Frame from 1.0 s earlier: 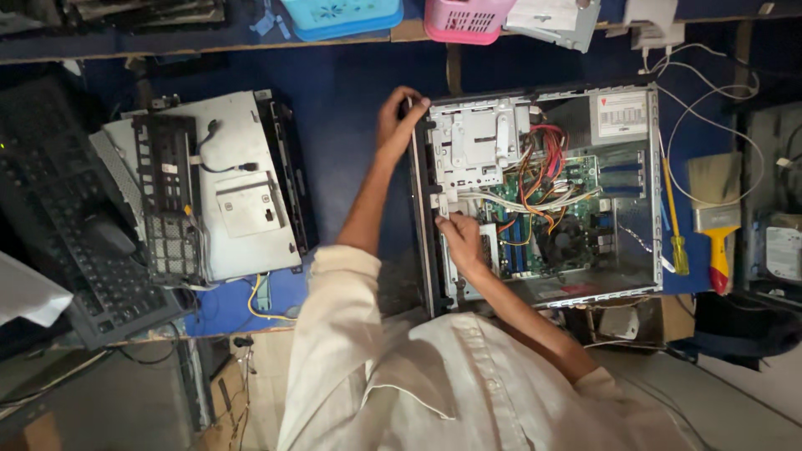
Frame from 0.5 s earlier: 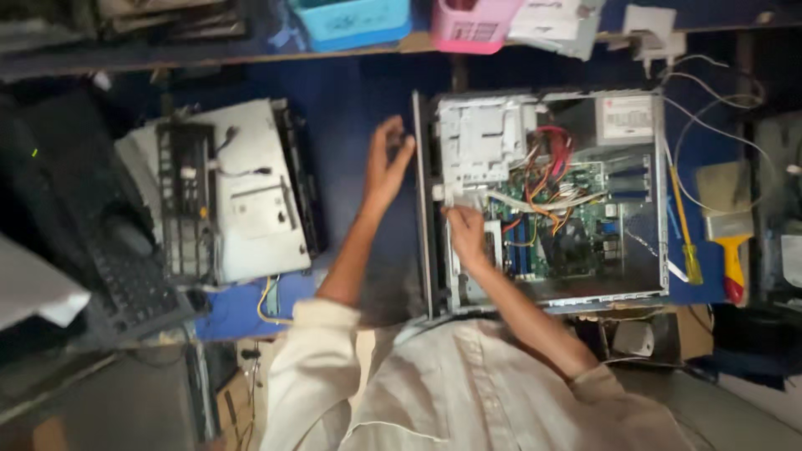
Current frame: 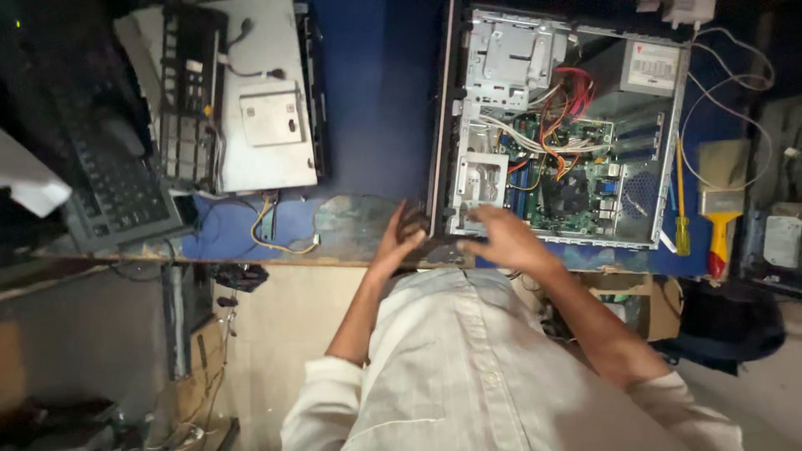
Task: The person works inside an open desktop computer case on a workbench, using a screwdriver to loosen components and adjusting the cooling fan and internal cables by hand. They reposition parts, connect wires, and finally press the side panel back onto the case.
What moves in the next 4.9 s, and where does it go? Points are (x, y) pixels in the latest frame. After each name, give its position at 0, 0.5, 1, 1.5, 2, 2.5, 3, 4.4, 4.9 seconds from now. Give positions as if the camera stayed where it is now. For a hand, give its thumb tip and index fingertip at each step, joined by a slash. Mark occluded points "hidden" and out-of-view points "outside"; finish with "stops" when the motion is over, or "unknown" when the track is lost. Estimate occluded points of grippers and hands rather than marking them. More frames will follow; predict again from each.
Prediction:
open desktop computer case: (564, 130) (569, 117) (575, 123) (573, 124) (568, 134) (566, 143) (566, 152) (572, 160) (577, 163)
black front panel of the computer case: (441, 119) (452, 103) (450, 106) (448, 112) (440, 128) (446, 141) (446, 155) (444, 165) (446, 170)
left hand: (420, 228)/(406, 199) (433, 213)/(422, 185) (451, 227)/(430, 169) (450, 232)/(426, 173) (457, 134)/(405, 81) (457, 92)/(428, 37) (473, 54)/(465, 29) (461, 67)/(455, 52) (475, 55)/(465, 56)
right hand: (459, 245)/(468, 214) (463, 221)/(478, 212) (467, 227)/(482, 215) (465, 233)/(483, 223) (463, 243)/(481, 235) (458, 256)/(472, 247) (496, 59)/(492, 37) (483, 83)/(485, 62) (482, 88)/(488, 66)

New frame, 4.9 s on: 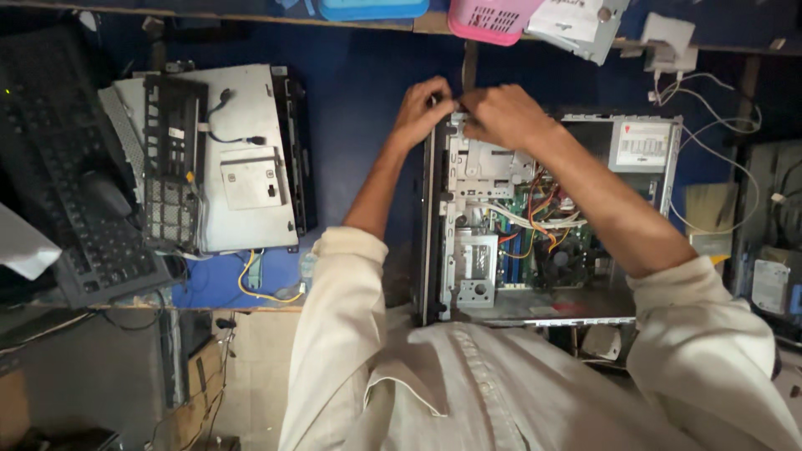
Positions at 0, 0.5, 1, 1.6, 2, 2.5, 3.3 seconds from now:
open desktop computer case: (558, 219) (551, 214) (551, 213) (551, 213) (553, 211) (566, 205) (569, 208)
black front panel of the computer case: (431, 215) (428, 210) (431, 194) (432, 175) (432, 169) (424, 168) (423, 187)
left hand: (459, 101)/(450, 101) (418, 91)/(418, 83) (400, 241)/(405, 242) (406, 228)/(424, 235) (411, 211)/(420, 217) (410, 203)/(429, 206) (401, 150)/(418, 180)
right hand: (467, 133)/(472, 111) (461, 131)/(467, 111) (467, 233)/(467, 223) (439, 249)/(443, 258) (440, 261)/(451, 269) (453, 266)/(474, 270) (463, 280)/(483, 283)

